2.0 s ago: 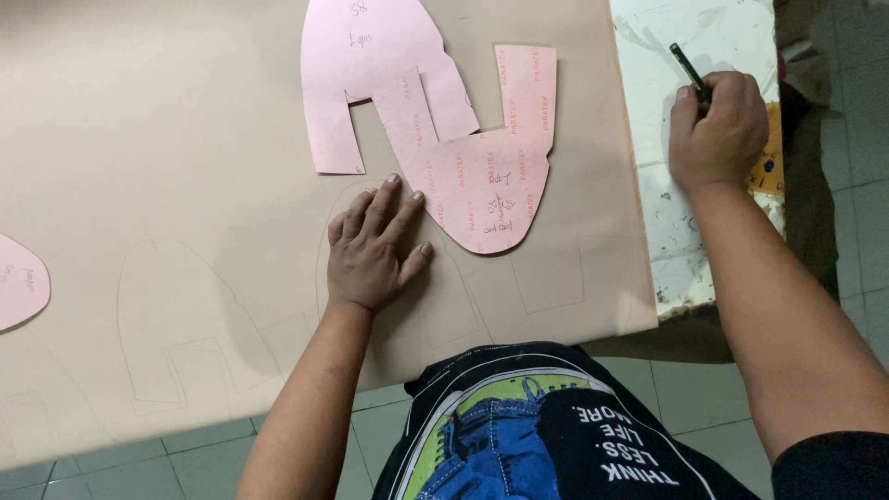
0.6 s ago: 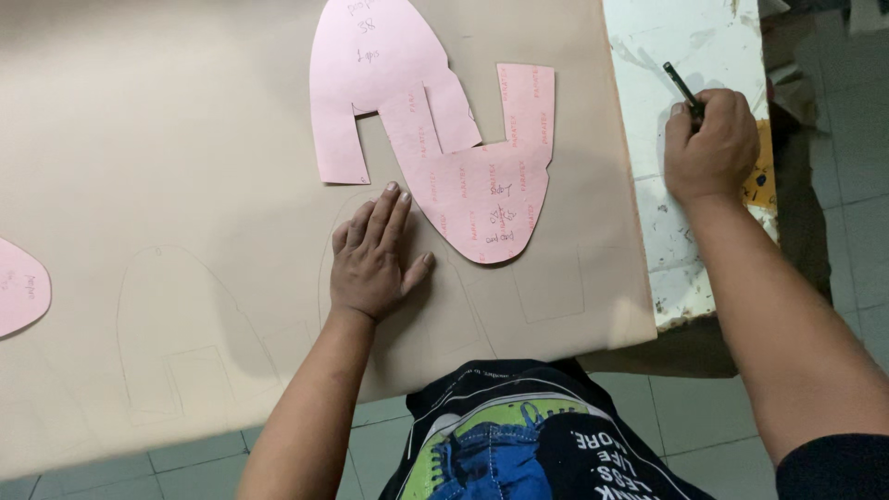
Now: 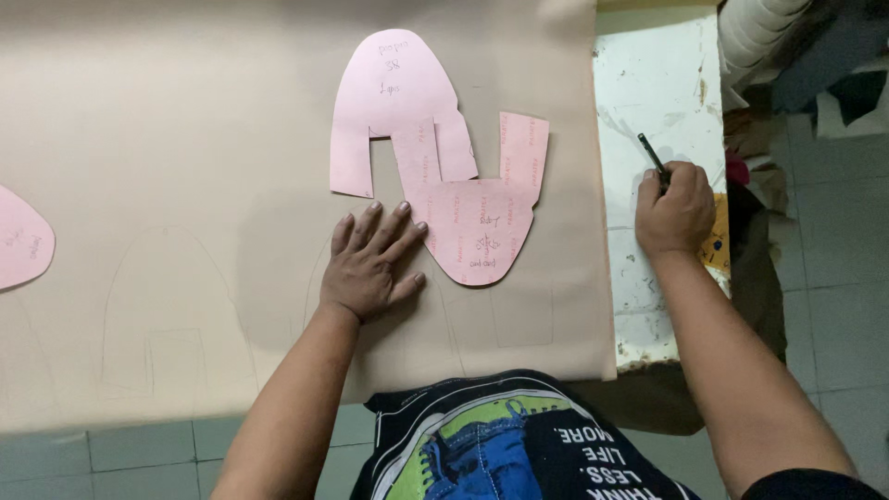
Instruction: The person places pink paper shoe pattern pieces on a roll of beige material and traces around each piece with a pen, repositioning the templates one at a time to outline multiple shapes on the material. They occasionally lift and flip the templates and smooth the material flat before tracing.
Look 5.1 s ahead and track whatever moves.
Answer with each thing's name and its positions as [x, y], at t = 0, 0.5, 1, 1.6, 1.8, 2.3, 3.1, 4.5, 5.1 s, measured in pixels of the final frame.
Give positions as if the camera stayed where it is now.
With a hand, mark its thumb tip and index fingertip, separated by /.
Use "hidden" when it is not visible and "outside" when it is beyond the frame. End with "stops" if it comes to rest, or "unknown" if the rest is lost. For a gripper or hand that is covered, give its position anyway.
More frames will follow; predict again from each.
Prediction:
dark green pen: [654, 158] [654, 158] [589, 199] [544, 203] [545, 203] [543, 206] [544, 205] [578, 370] [577, 372]
left hand: [425, 277]/[422, 224] [425, 276]/[423, 222] [425, 279]/[422, 227] [424, 278]/[417, 221] [424, 278]/[417, 223] [424, 277]/[418, 222] [422, 275]/[416, 221] [418, 273]/[409, 217] [420, 270]/[403, 210]
right hand: [647, 161]/[666, 158] [648, 159]/[664, 158] [565, 214]/[574, 198] [531, 242]/[546, 191] [532, 242]/[547, 191] [526, 249]/[547, 193] [526, 249]/[546, 192] [564, 357]/[574, 336] [563, 354]/[574, 336]

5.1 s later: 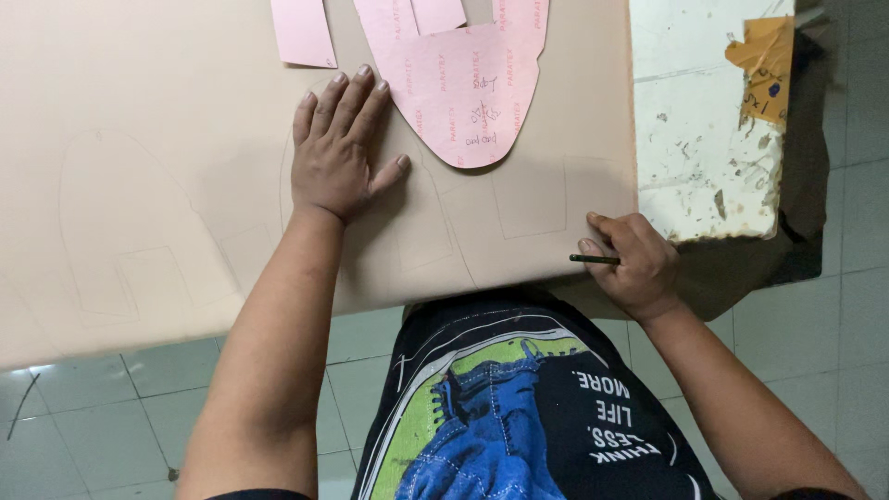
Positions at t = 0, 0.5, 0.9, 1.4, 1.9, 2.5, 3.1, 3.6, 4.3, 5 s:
dark green pen: [596, 258] [593, 258] [592, 259] [591, 258] [590, 257] [590, 259] [569, 193] [533, 90] [537, 83] [536, 75]
left hand: [408, 156]/[380, 83] [407, 160]/[386, 91] [407, 160]/[387, 91] [404, 158]/[385, 90] [401, 154]/[383, 89] [400, 155]/[376, 87] [402, 156]/[378, 89] [412, 155]/[383, 90] [430, 151]/[372, 74] [429, 154]/[375, 75]
right hand: [580, 240]/[592, 219] [580, 242]/[592, 220] [582, 238]/[595, 222] [583, 237]/[594, 221] [581, 236]/[595, 220] [581, 236]/[593, 221] [579, 204]/[579, 176] [515, 126]/[552, 47] [520, 122]/[548, 57] [523, 103]/[545, 75]

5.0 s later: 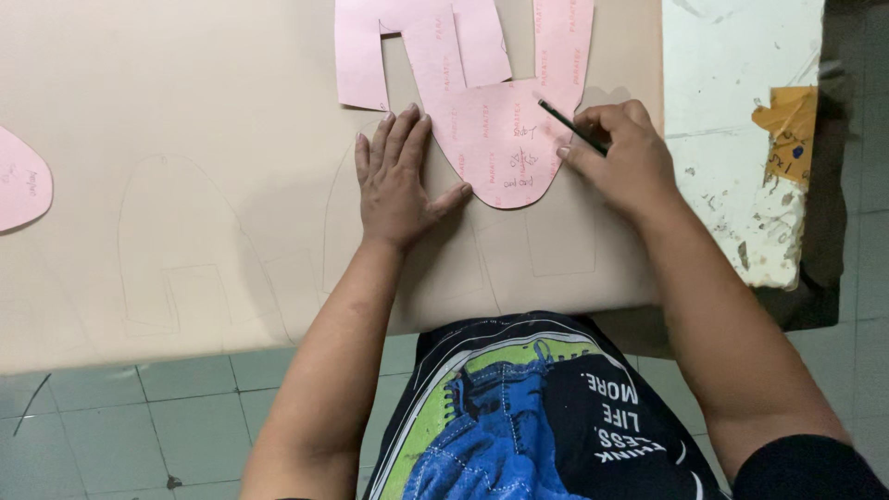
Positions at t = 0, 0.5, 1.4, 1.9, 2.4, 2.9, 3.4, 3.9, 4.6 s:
plain pale pink shoe template: [408, 10] [408, 10] outside outside outside outside outside stops
dark green pen: [572, 126] [590, 8] [488, 17] [473, 9] outside outside outside outside outside
left hand: [466, 192]/[422, 118] [468, 191]/[426, 122] [470, 195]/[452, 140] [473, 193]/[455, 139] [476, 194]/[458, 139] [475, 192]/[457, 136] [475, 194]/[455, 137] [477, 194]/[448, 123] [482, 196]/[440, 121]
right hand: [559, 151]/[581, 127] [558, 74]/outside [481, 75]/[528, 1] [467, 78]/[521, 22] outside outside outside [576, 39]/outside [577, 33]/outside

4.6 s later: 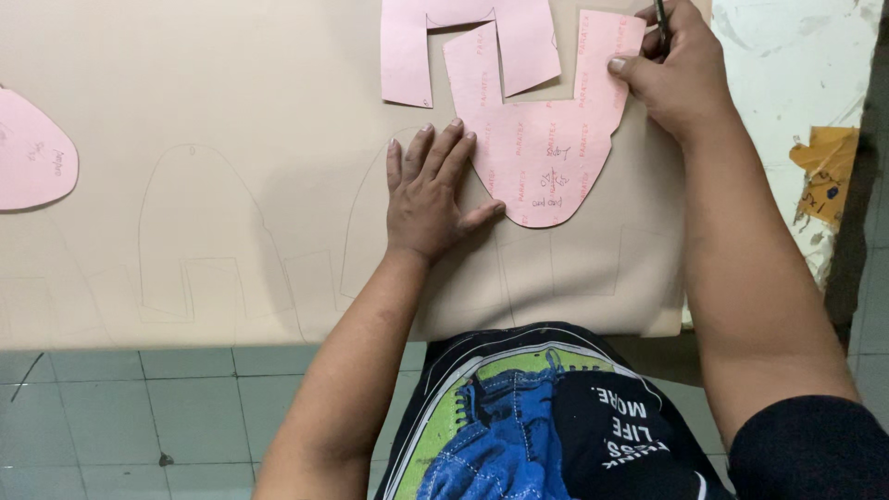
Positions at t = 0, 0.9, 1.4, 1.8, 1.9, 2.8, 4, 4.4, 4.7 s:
plain pale pink shoe template: [461, 10] [461, 10] [461, 10] [461, 10] outside outside outside outside outside
dark green pen: [661, 26] [662, 28] [661, 22] [570, 9] [552, 4] outside [543, 3] outside outside
right hand: [611, 60]/[633, 22] [611, 65]/[635, 25] [607, 65]/[641, 20] [548, 62]/[586, 19] [525, 60]/[574, 7] [524, 60]/[570, 7] [529, 63]/[564, 11] [529, 44]/outside [531, 37]/outside

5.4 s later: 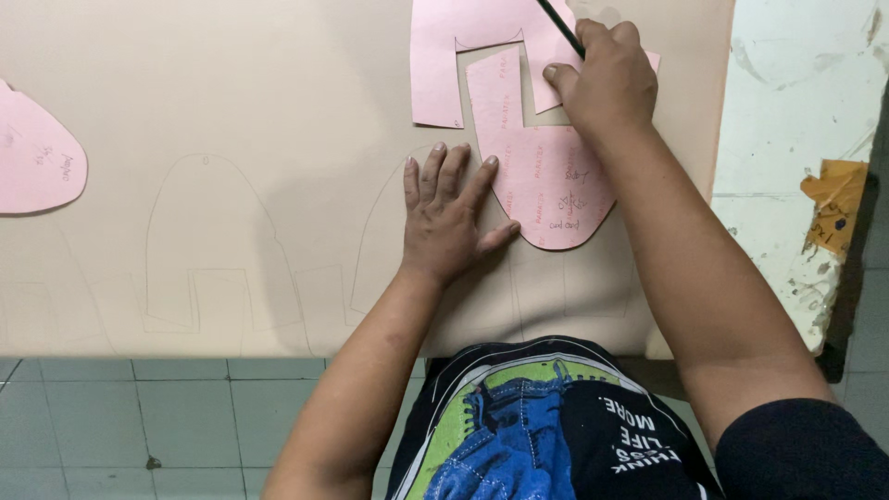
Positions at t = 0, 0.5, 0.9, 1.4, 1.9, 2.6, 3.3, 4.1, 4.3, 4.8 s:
pink shoe template with red print: [560, 162] [560, 162] [583, 176] [583, 187] [607, 204] [390, 196] [363, 172] stops
plain pale pink shoe template: [486, 17] [500, 21] [519, 38] [526, 55] [520, 60] stops
dark green pen: [561, 26] [570, 34] [666, 54] [692, 197] [715, 221] [518, 224] [530, 218] [467, 165] [471, 162] [473, 160]
left hand: [517, 228]/[492, 161] [498, 153]/[488, 96] [526, 167]/[490, 91] [526, 173]/[517, 124] [516, 113]/[482, 57] [341, 193]/[332, 164] [336, 163]/[324, 140] [341, 164]/[319, 117] [339, 172]/[308, 124] [350, 193]/[328, 127]
right hand: [548, 71]/[580, 28] [555, 84]/[591, 47] [628, 79]/[659, 64] [640, 215]/[639, 214] [649, 241]/[649, 242] [495, 247]/[498, 234] [518, 244]/[535, 231] [448, 197]/[468, 143] stops

